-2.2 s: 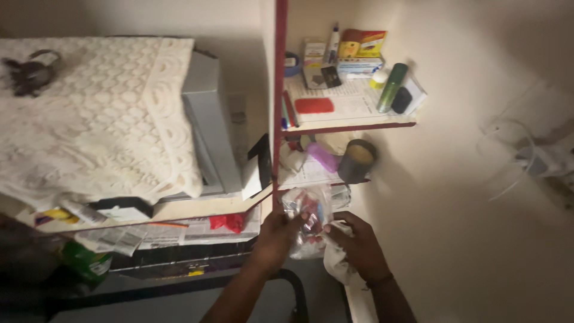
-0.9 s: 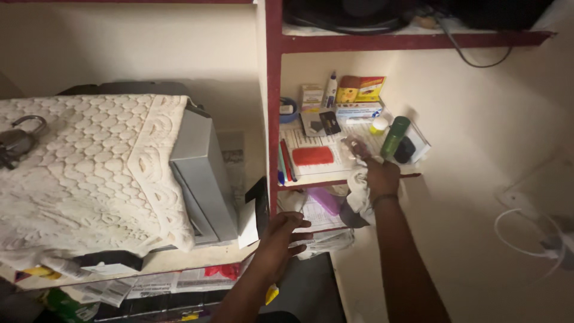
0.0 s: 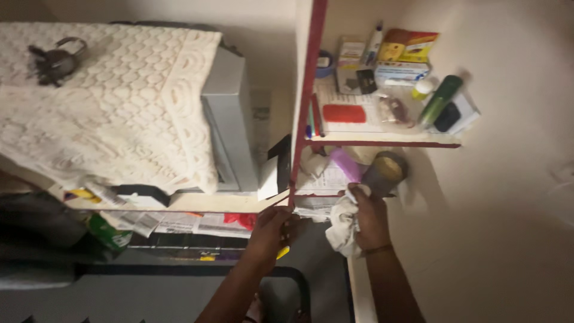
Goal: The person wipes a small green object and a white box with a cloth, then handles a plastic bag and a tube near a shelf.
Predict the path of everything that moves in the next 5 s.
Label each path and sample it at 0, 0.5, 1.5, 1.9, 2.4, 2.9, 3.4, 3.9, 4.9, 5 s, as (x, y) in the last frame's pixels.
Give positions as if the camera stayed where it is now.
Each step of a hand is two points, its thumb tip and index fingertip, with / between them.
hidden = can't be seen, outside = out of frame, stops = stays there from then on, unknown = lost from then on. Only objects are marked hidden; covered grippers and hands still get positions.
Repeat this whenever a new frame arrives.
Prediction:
white cloth: (344, 224) (244, 235) (181, 257) (180, 250) (167, 238) (175, 271) (211, 296) (246, 302) (265, 267) (269, 277)
white box with black sides and green label: (139, 196) (139, 196) (137, 201) (144, 209) (144, 239) (197, 266) (239, 283) (249, 275) (251, 316) (250, 316)
left hand: (287, 212)/(292, 215) (204, 218)/(212, 214) (155, 202)/(111, 195) (118, 207)/(118, 201) (94, 224)/(142, 205) (147, 244)/(193, 224) (194, 263)/(238, 250) (211, 253)/(258, 248) outside/(249, 256) outside/(248, 256)
right hand: (353, 187)/(348, 188) (251, 192)/(245, 199) (202, 249)/(194, 215) (198, 216)/(185, 215) (166, 239)/(176, 220) (191, 285)/(192, 259) (224, 297)/(227, 269) (250, 308)/(250, 282) (269, 264)/(262, 258) (269, 262)/(267, 250)

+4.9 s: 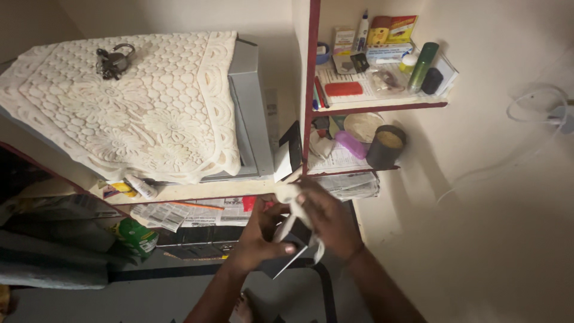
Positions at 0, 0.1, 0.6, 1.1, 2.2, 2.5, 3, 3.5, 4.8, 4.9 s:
white cloth: (294, 206) (299, 209) (284, 231) (287, 218) (305, 224) (298, 233) (287, 226) (285, 229) (278, 230) (288, 222)
white box with black sides and green label: (287, 247) (286, 247) (275, 254) (279, 258) (268, 254) (269, 233) (258, 222) (252, 215) (248, 206) (259, 215)
left hand: (290, 250)/(280, 199) (289, 250)/(279, 200) (288, 241)/(278, 198) (285, 252)/(276, 204) (243, 247)/(266, 227) (240, 215)/(262, 208) (249, 210)/(248, 199) (246, 203)/(245, 193) (249, 199)/(239, 183) (259, 207)/(248, 189)
right hand: (298, 201)/(290, 202) (299, 194)/(295, 192) (283, 210)/(279, 205) (286, 205)/(282, 204) (301, 201)/(302, 197) (305, 208)/(298, 202) (293, 210)/(294, 196) (295, 218)/(291, 204) (289, 227)/(290, 210) (295, 220)/(292, 203)

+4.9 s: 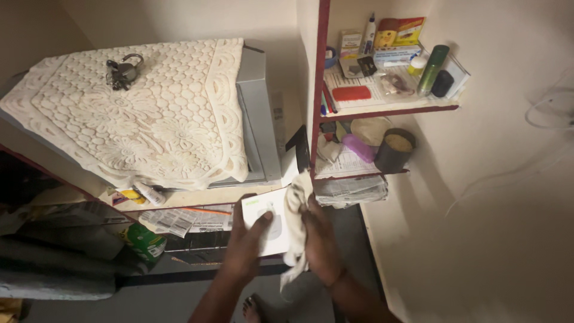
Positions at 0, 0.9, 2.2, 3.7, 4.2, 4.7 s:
white cloth: (297, 229) (326, 180) (304, 177) (298, 228) (267, 241) (299, 217)
white box with black sides and green label: (267, 222) (296, 226) (307, 233) (289, 253) (302, 220) (280, 238)
left hand: (268, 214)/(256, 195) (292, 229)/(282, 207) (319, 252)/(301, 219) (281, 239)/(306, 231) (283, 253)/(285, 215) (276, 237)/(290, 197)
right hand: (304, 226)/(300, 209) (335, 189)/(338, 172) (314, 175)/(313, 169) (301, 207)/(294, 174) (278, 239)/(268, 201) (315, 221)/(314, 189)

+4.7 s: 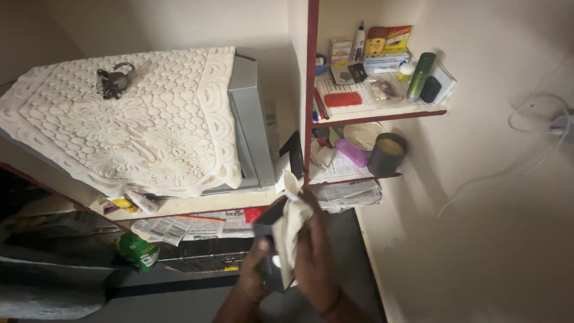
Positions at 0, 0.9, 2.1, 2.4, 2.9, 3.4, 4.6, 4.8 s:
white cloth: (291, 223) (318, 213) (302, 266) (298, 261) (300, 247) (336, 220) (377, 210) (384, 188)
white box with black sides and green label: (274, 244) (309, 242) (273, 221) (254, 211) (282, 231) (316, 263) (346, 176) (351, 155)
left hand: (269, 243)/(283, 203) (318, 271)/(306, 218) (302, 243)/(270, 208) (285, 223)/(256, 199) (286, 218)/(291, 211) (301, 232)/(307, 237) (336, 183)/(325, 159) (338, 155)/(328, 134)
right hand: (307, 227)/(306, 195) (316, 215)/(306, 211) (300, 247)/(289, 239) (310, 250)/(296, 242) (306, 240)/(297, 220) (331, 225)/(339, 224) (362, 180)/(364, 170) (368, 154)/(368, 145)

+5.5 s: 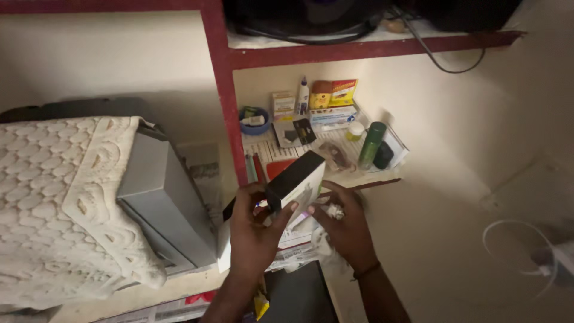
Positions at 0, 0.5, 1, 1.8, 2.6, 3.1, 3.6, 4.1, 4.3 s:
white cloth: (328, 235) (333, 217) (338, 218) (307, 287) (298, 292) (304, 292) (307, 288) stops
white box with black sides and green label: (296, 190) (299, 189) (332, 161) (269, 128) stops
left hand: (292, 208)/(269, 190) (280, 199)/(261, 174) (343, 232)/(336, 218) (286, 293)/(287, 285) (278, 299)/(279, 296) (285, 293)/(287, 293) (289, 290)/(291, 289) stops
right hand: (313, 212)/(324, 188) (311, 198)/(318, 171) (350, 179)/(364, 168) (277, 125)/(280, 105) (301, 123)/(300, 105) (312, 134)/(315, 124) (307, 127)/(300, 126) (311, 133)/(310, 124) (296, 140)/(294, 125)

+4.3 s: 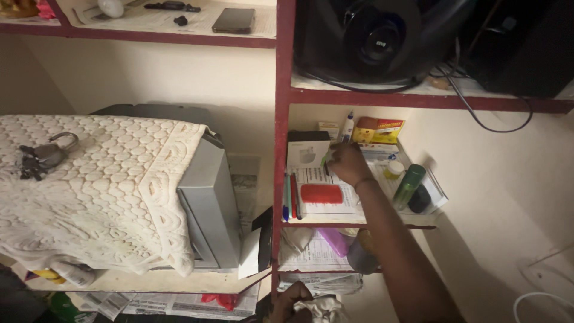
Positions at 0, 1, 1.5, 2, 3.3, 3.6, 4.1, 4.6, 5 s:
white cloth: (320, 310) (319, 308) (319, 305) (309, 285) (303, 314) (294, 314) (291, 314) (287, 302) (283, 294)
white box with black sides and green label: (308, 150) (304, 150) (303, 148) (325, 180) (302, 275) (298, 272) (309, 250) (299, 237) (302, 235)
flat black and grey card pack: (333, 161) hidden hidden hidden (350, 158) stops
small blue bowl: (299, 143) (299, 143) (299, 143) (299, 143) (300, 151) (297, 161) (303, 163) stops
left hand: (301, 308)/(303, 307) (298, 308)/(301, 305) (299, 305)/(302, 299) (299, 252)/(298, 247) (295, 302)/(294, 272) (295, 298)/(292, 270) (302, 275)/(294, 254) (297, 263)/(299, 245) (295, 257)/(303, 244)
right hand: (332, 163)/(332, 149) (321, 159)/(329, 132) (309, 148)/(300, 128) (330, 180)/(327, 159) (306, 166)/(305, 161) (302, 176)/(302, 169) (324, 180)/(322, 174) (338, 215)/(330, 214) (327, 253)/(330, 223)

